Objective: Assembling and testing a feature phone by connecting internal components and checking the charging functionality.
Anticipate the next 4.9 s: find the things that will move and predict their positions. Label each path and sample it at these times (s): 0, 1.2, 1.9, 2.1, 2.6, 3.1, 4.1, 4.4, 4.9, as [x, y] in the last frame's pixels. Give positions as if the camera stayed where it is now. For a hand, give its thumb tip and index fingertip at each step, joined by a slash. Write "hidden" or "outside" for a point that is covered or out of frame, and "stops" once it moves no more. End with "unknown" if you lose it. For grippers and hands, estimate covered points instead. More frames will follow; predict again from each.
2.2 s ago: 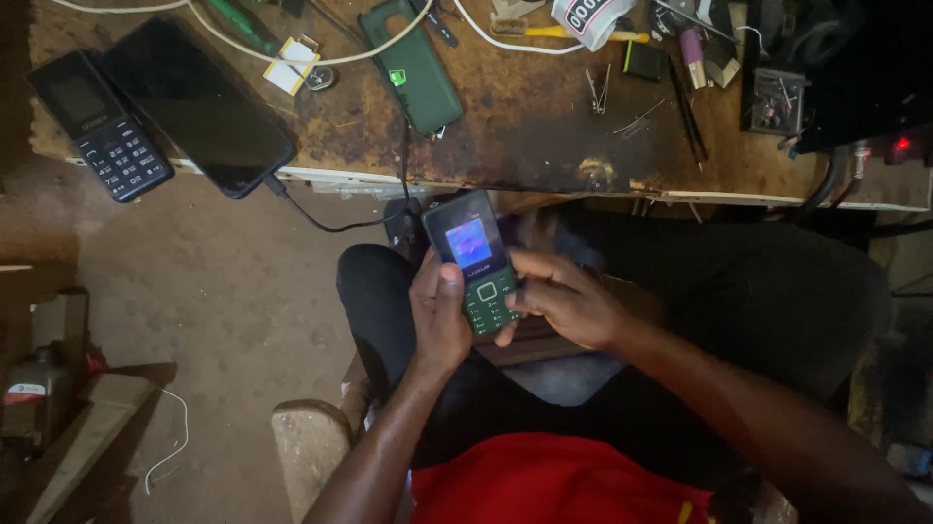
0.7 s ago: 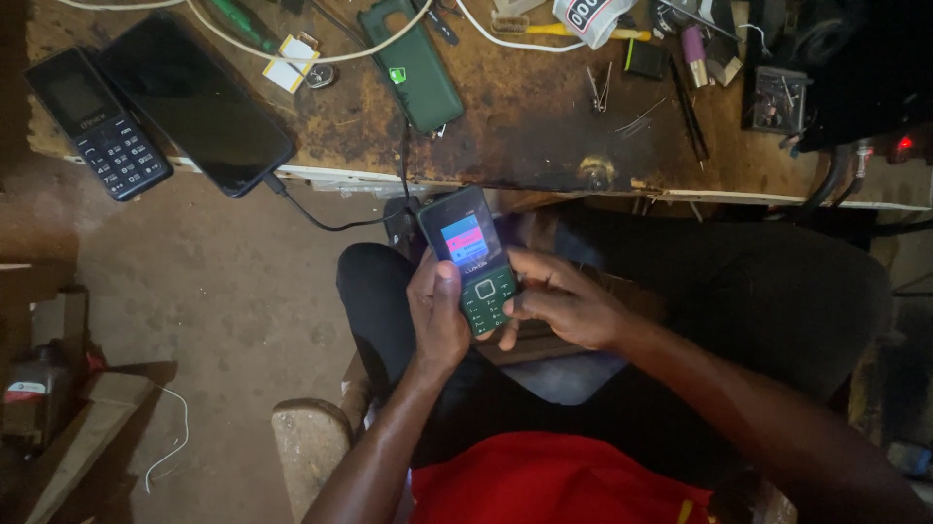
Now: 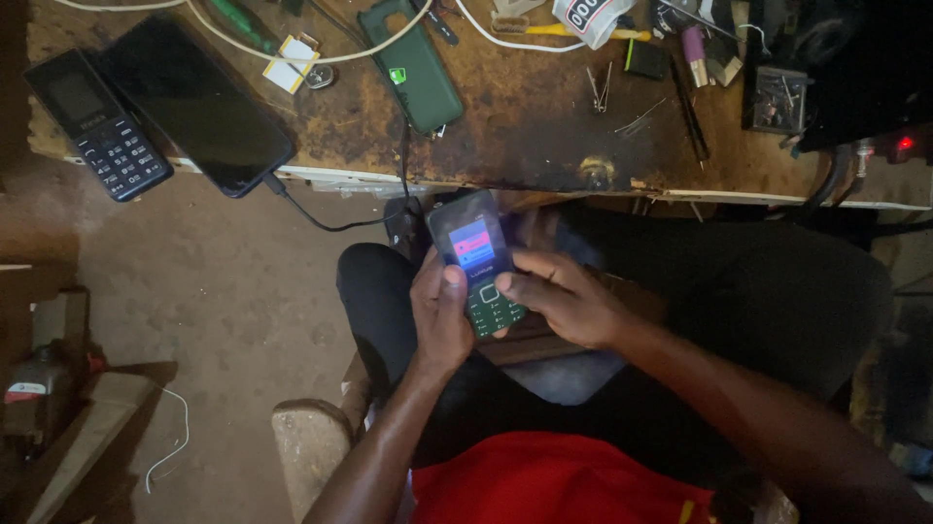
feature phone body with screen: [477, 262] [430, 249] [433, 251] [436, 254] [432, 253] [433, 254] [446, 252] [459, 253] [470, 258]
green phone front cover with keypad: [478, 268] [435, 249] [436, 251] [438, 254] [435, 253] [436, 253] [449, 251] [464, 255] [475, 258]
left hand: [448, 271]/[492, 267] [413, 249]/[431, 211] [425, 261]/[427, 214] [428, 266]/[428, 217] [429, 264]/[427, 217] [413, 260]/[429, 216] [439, 272]/[438, 228] [413, 270]/[441, 232] [434, 269]/[462, 235]
right hand: [473, 290]/[474, 289] [475, 308]/[458, 282] [474, 310]/[463, 293] [478, 304]/[465, 289] [477, 310]/[462, 290] [483, 313]/[462, 293] [483, 312]/[475, 297] [479, 298]/[477, 270] [481, 279]/[463, 216]

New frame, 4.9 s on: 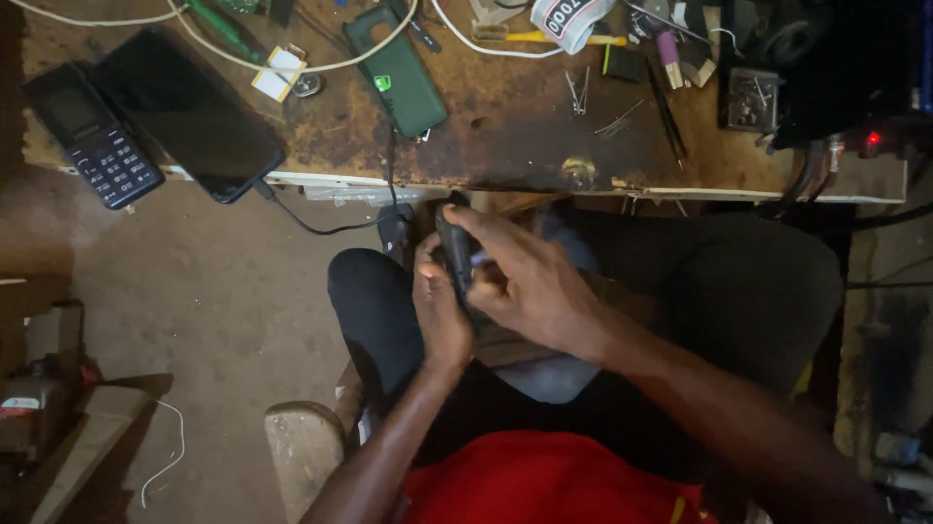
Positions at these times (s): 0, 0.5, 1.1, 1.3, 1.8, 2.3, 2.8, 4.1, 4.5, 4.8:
feature phone body with screen: [456, 256] [478, 249] [440, 253] [438, 254] [438, 250] [443, 257] [455, 259] [444, 286] [448, 288] [457, 289]
green phone front cover with keypad: [461, 256] [485, 249] [445, 254] [442, 255] [442, 248] [447, 257] [458, 260] [444, 287] [448, 289] [458, 290]
left hand: [421, 267]/[450, 235] [480, 281]/[476, 242] [408, 247]/[438, 214] [403, 250]/[443, 220] [422, 248]/[458, 236] [403, 244]/[450, 214] [413, 253]/[457, 223] [404, 248]/[485, 285] [415, 255]/[487, 283] [421, 259]/[493, 281]
right hand: [466, 276]/[446, 214] [498, 236]/[475, 226] [451, 307]/[447, 245] [454, 309]/[444, 252] [457, 297]/[439, 254] [450, 307]/[458, 237] [454, 317]/[462, 232] [487, 269]/[486, 237] [486, 280]/[482, 248] [501, 262]/[486, 192]

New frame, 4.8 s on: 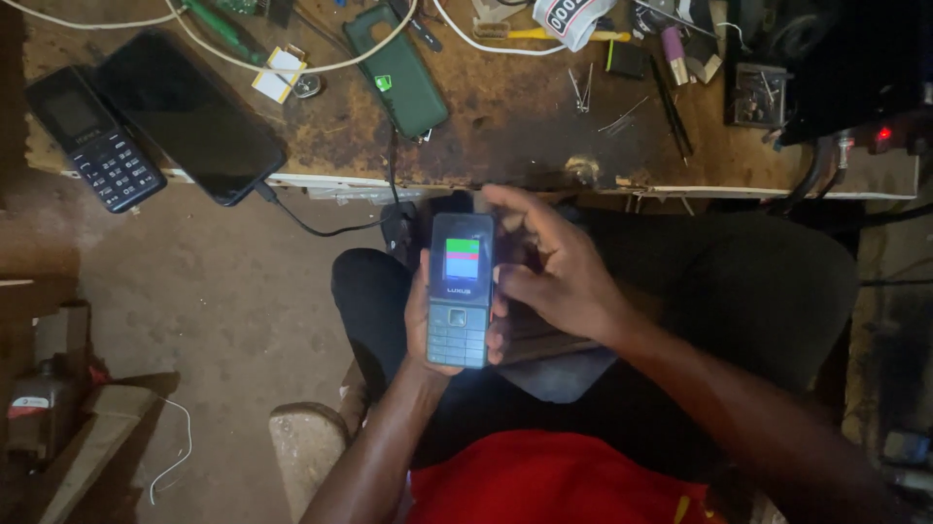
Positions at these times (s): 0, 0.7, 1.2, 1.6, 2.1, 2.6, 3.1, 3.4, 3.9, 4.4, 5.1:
feature phone body with screen: [459, 290] [458, 263] [459, 261] [448, 258] [429, 250] [421, 249] [425, 251] [427, 252] [451, 258] [464, 262] [454, 261]
green phone front cover with keypad: [459, 291] [461, 263] [492, 203] [527, 141] stops
keypad dome membrane sheet: hidden hidden [470, 297] [461, 292] [442, 283] [434, 286] [438, 286] [441, 286] [461, 295] [473, 302] [466, 300]
left hand: [422, 259]/[495, 282] [407, 240]/[442, 233] [419, 245]/[450, 240] [398, 239]/[472, 239] [382, 238]/[462, 237] [369, 242]/[452, 235] [378, 242]/[460, 239] [378, 242]/[457, 232] [437, 253]/[443, 212] [450, 256]/[459, 220] [439, 263]/[450, 222]
right hand: [503, 263]/[487, 192] [476, 287]/[480, 218] [520, 245]/[500, 201] [556, 135]/[556, 115] [480, 25]/outside [470, 12]/outside [473, 8]/[503, 2] outside [471, 288]/[458, 252] [476, 271]/[452, 247] outside/[675, 17]

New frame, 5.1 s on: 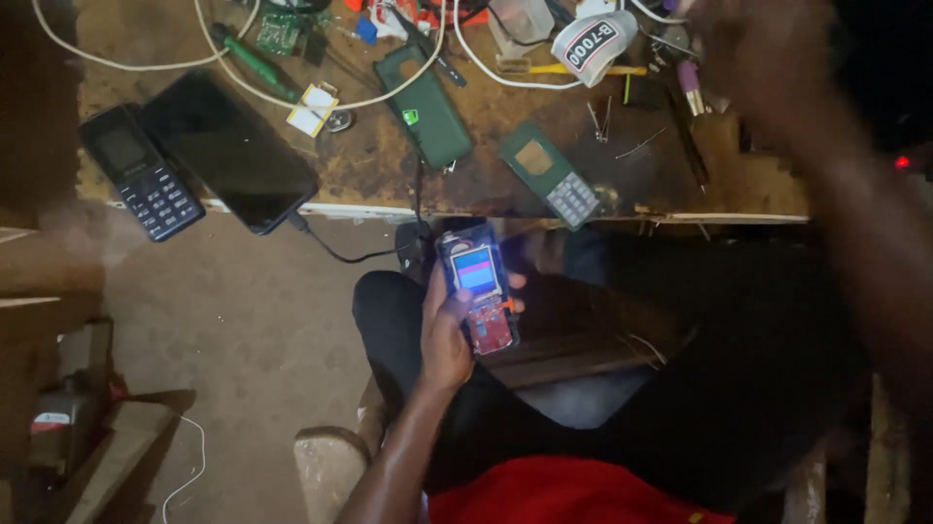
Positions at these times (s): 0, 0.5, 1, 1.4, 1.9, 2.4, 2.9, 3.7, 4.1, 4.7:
white tissue: hidden hidden [581, 298] [498, 318] [507, 316] [528, 318] [496, 275] hidden hidden hidden
left hand: [466, 290]/[475, 250] [460, 295]/[454, 243] [483, 289]/[474, 245] [482, 287]/[486, 254] [487, 290]/[493, 259] [489, 289]/[493, 260] [476, 286]/[482, 261] [470, 279]/[474, 252] stops
right hand: [695, 30]/[694, 55] [752, 24]/[741, 30] [591, 276]/[577, 254] [491, 280]/[488, 276] [495, 269]/[487, 267] [505, 278]/[494, 266] [498, 299]/[495, 278] [492, 302]/[497, 279] stops

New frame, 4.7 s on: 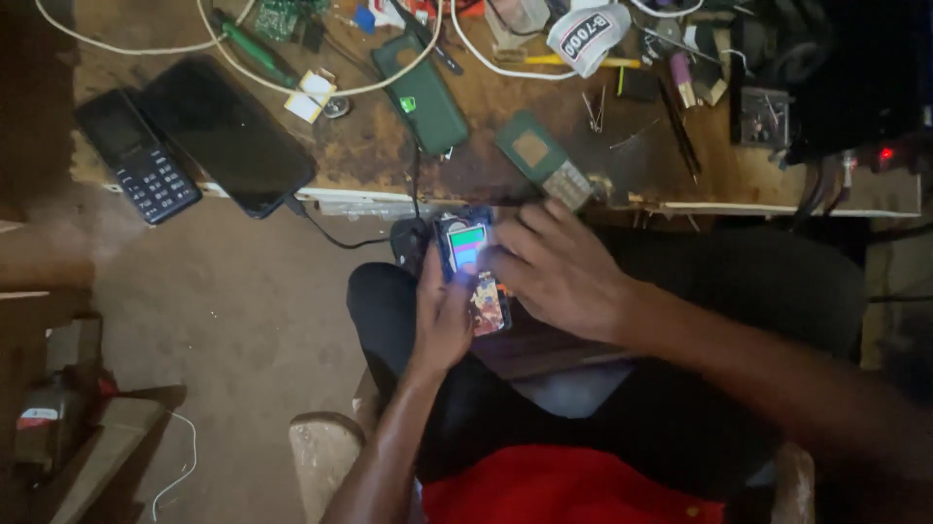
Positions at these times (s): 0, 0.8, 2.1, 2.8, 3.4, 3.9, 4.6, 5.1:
feature phone body with screen: [474, 271] [474, 271] [475, 271] [471, 268] [468, 271] [454, 258] stops
white tissue: hidden [484, 242] [493, 227] [506, 217] [516, 211] [676, 66] stops
keypad dome membrane sheet: [487, 307] [489, 309] [490, 308] [487, 305] [484, 310] [476, 292] stops
left hand: [466, 261]/[468, 230] [469, 265]/[473, 235] [479, 268]/[482, 241] [468, 270]/[467, 242] [471, 269]/[465, 236] [467, 284]/[439, 230] [452, 311]/[420, 220] [454, 291]/[434, 214]
right hand: [486, 285]/[488, 261] [486, 271]/[495, 261] [498, 250]/[500, 240] [489, 274]/[494, 262] [554, 188]/[553, 183] [637, 134]/[652, 137] [512, 293]/[500, 269] [516, 290]/[504, 267]

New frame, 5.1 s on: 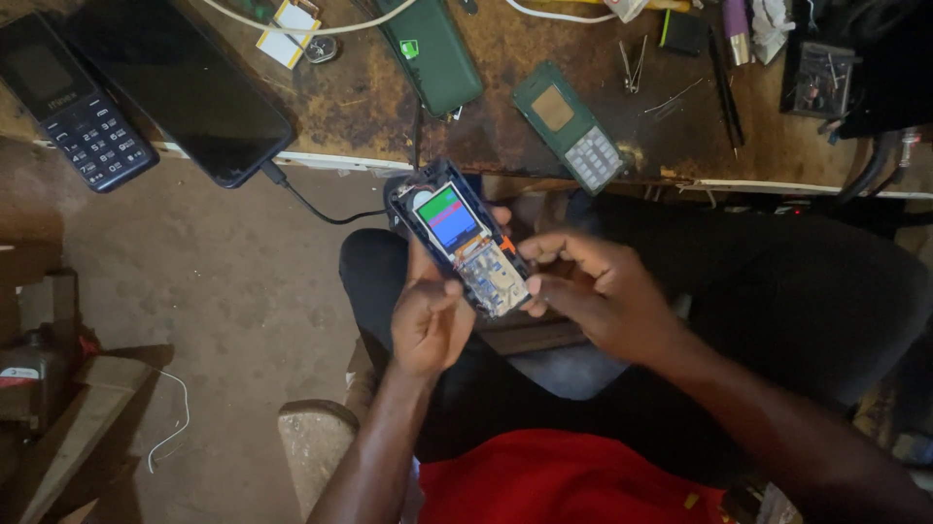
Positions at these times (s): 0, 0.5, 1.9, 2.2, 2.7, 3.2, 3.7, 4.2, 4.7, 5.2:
feature phone body with screen: [462, 240] [468, 222] [512, 316] [509, 304] [511, 308] [511, 304] [512, 304] [507, 311] [516, 315] [520, 318]
keypad dome membrane sheet: [491, 279] [512, 247] [527, 286] [522, 284] [523, 282] [519, 284] [520, 284] [516, 302] [539, 305] [538, 308]
left hand: [460, 284]/[440, 191] [480, 283]/[480, 215] [530, 305]/[550, 275] [528, 295]/[544, 276] [528, 299]/[551, 281] [530, 297]/[554, 278] [526, 296]/[550, 281] [511, 297]/[538, 259] [525, 297]/[553, 278] [518, 298]/[552, 273]
right hand: [532, 287]/[518, 257] [554, 259]/[544, 219] [537, 287]/[542, 271] [536, 293]/[543, 281] [541, 278]/[536, 259] [545, 281]/[538, 269] [542, 291]/[544, 268] [536, 329]/[528, 309] [542, 260]/[543, 239] [583, 245]/[568, 224]

